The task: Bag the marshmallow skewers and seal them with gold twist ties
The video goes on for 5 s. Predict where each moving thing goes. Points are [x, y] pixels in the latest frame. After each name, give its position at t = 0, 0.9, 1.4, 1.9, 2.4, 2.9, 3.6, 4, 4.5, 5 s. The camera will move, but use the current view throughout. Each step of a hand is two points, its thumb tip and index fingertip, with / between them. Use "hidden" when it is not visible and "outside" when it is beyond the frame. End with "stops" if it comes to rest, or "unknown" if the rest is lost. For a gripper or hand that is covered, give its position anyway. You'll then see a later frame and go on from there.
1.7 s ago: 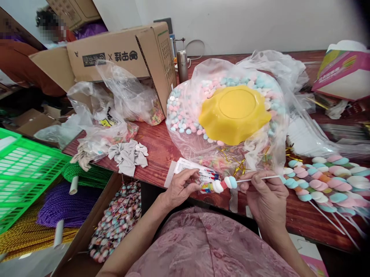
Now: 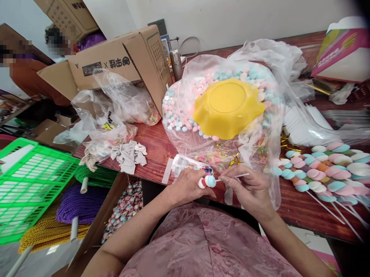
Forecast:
marshmallow skewer: [209, 182] [207, 185] [213, 184] [208, 186] [216, 182] [211, 189] [205, 183] [201, 179] [202, 182] [198, 182]
printed clear candy bag: [201, 182] [190, 182] [196, 185] [194, 185] [197, 186] [197, 186] [201, 184] [195, 180] stops
left hand: [216, 197]/[209, 184] [201, 187]/[195, 184] [209, 209]/[202, 192] [210, 211]/[202, 194] [202, 207]/[200, 193] [204, 209]/[200, 193] [200, 203]/[216, 177] [193, 189]/[195, 183] [193, 189]/[195, 183] [204, 193]/[199, 185]
right hand: [224, 178]/[226, 181] [230, 189]/[232, 189] [235, 182]/[237, 181] [229, 183]/[232, 184] [236, 176]/[240, 175] [235, 188]/[228, 188] [219, 183]/[214, 186] [223, 180]/[211, 182] [228, 182]/[216, 185] [209, 177]/[207, 181]

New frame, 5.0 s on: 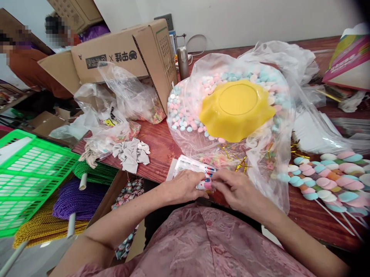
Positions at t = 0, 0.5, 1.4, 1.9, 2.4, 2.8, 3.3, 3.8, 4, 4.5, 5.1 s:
marshmallow skewer: [205, 185] [204, 187] [207, 183] [212, 183] [197, 212] [207, 188] [205, 177] [204, 175] [205, 174] [213, 173] [214, 172]
printed clear candy bag: [202, 185] [199, 190] [207, 189] [212, 192] [191, 216] [206, 188] [202, 182] [202, 181] [203, 180] [210, 181] [212, 177]
gold twist tie: hidden hidden hidden hidden hidden hidden hidden [227, 149] [229, 148] [213, 166] [215, 170]
left hand: [211, 197]/[205, 188] [215, 180]/[209, 185] [207, 173]/[215, 177] [216, 174]/[218, 181] [217, 205]/[208, 212] [205, 193]/[203, 203] [201, 179]/[197, 189] [203, 176]/[195, 186] [207, 172]/[200, 183] [214, 173]/[214, 181] [215, 171]/[211, 184]
right hand: [218, 181]/[215, 185] [226, 176]/[223, 181] [212, 174]/[209, 176] [217, 170]/[216, 171] [223, 197]/[215, 198] [212, 190]/[209, 191] [223, 155]/[224, 160] [228, 147]/[230, 153] [233, 150]/[232, 153] [220, 173]/[209, 168] [218, 176]/[219, 179]

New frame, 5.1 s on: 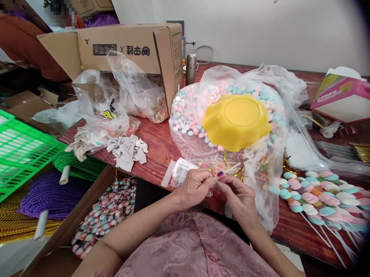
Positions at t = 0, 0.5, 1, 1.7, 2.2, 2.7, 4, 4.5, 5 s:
marshmallow skewer: [215, 178] [202, 213] [199, 218] [215, 173] [207, 193] [194, 196] hidden hidden hidden
printed clear candy bag: [213, 183] [196, 212] [192, 215] [212, 170] [205, 204] [191, 195] hidden hidden hidden
gold twist tie: [216, 176] [219, 208] [215, 228] [220, 176] [209, 180] [197, 199] hidden hidden hidden
printed clear candy bag: [185, 172] [185, 172] [185, 172] [185, 172] [185, 172] [185, 172] [200, 174] [200, 172] [199, 175]
left hand: [217, 177]/[211, 190] [221, 220]/[214, 221] [210, 239]/[210, 231] [218, 194]/[222, 189] [215, 200]/[220, 194] [184, 194]/[196, 191] [189, 180]/[199, 177] [196, 176]/[197, 179] [197, 180]/[199, 181]
right hand: [219, 183]/[219, 186] [232, 216]/[224, 221] [223, 224]/[214, 226] [218, 178]/[221, 186] [220, 185]/[211, 184] [193, 203]/[198, 204] outside unknown

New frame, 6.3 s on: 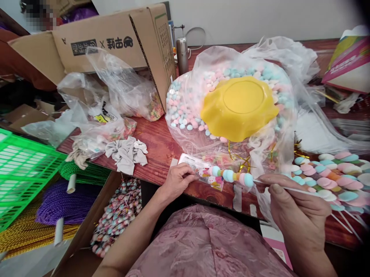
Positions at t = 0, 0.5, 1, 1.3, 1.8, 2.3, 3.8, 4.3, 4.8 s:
marshmallow skewer: hidden [237, 183] [243, 183] [240, 183] [239, 183] [233, 180] [223, 190] [228, 196] [240, 184]
printed clear candy bag: [202, 172] [202, 172] [203, 173] [203, 173] [202, 174] [202, 175] [209, 196] [212, 197] [209, 181]
left hand: [197, 176]/[196, 179] [198, 177]/[196, 182] [198, 178]/[193, 181] [198, 179]/[193, 181] [199, 179]/[193, 181] [200, 180]/[193, 184] [223, 213]/[216, 198] [234, 222]/[230, 187] [210, 190]/[205, 184]

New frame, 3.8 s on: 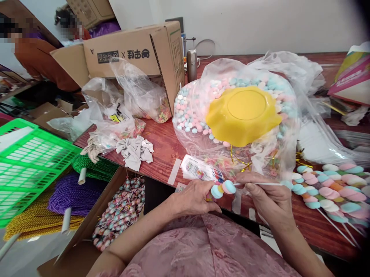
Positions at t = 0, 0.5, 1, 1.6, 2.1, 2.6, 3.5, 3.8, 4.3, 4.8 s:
marshmallow skewer: [223, 189] [227, 194] [239, 184] [231, 188] [230, 193] [227, 187] [220, 189] [222, 188] [221, 195] [222, 188]
printed clear candy bag: [209, 195] [212, 196] [210, 181] [210, 189] [213, 193] [210, 186] [215, 189] [215, 187] [216, 194] [213, 189]
left hand: [222, 213]/[216, 197] [232, 220]/[230, 188] [210, 189]/[206, 184] [212, 192]/[209, 192] [224, 216]/[224, 198] [223, 199]/[212, 190] [228, 200]/[219, 193] [226, 192]/[216, 188] [237, 221]/[227, 204] [211, 192]/[208, 191]
right hand: [245, 184]/[239, 182] [250, 191]/[244, 189] [276, 192]/[271, 188] [262, 191]/[255, 189] [263, 199]/[249, 198] [252, 188]/[247, 187] [238, 190]/[232, 189] [242, 190]/[239, 192] [234, 195]/[227, 195] [246, 185]/[241, 189]

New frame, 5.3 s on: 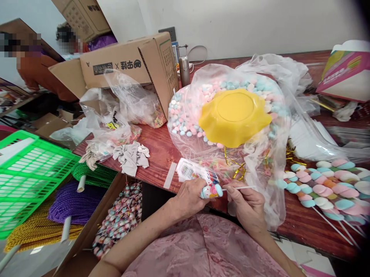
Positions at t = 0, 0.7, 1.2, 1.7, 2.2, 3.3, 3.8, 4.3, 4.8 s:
marshmallow skewer: [213, 191] [211, 202] [213, 202] [215, 199] [215, 211] [213, 207] [215, 199] [215, 196] [216, 195]
printed clear candy bag: [208, 192] [207, 203] [209, 202] [211, 198] [209, 210] [209, 206] [209, 199] [210, 196] [212, 195]
left hand: [214, 197]/[207, 194] [212, 241]/[197, 211] [227, 226]/[218, 210] [214, 194]/[211, 195] [220, 249]/[213, 218] [227, 231]/[218, 213] [224, 217]/[216, 207] [224, 212]/[220, 194] [212, 195]/[216, 191]
right hand: [228, 187]/[227, 198] [227, 195]/[223, 200] [225, 204]/[219, 207] [231, 204]/[225, 203] [235, 220]/[223, 221] [228, 211]/[218, 214] [234, 200]/[228, 203] [230, 191]/[228, 200] [228, 194]/[223, 199]

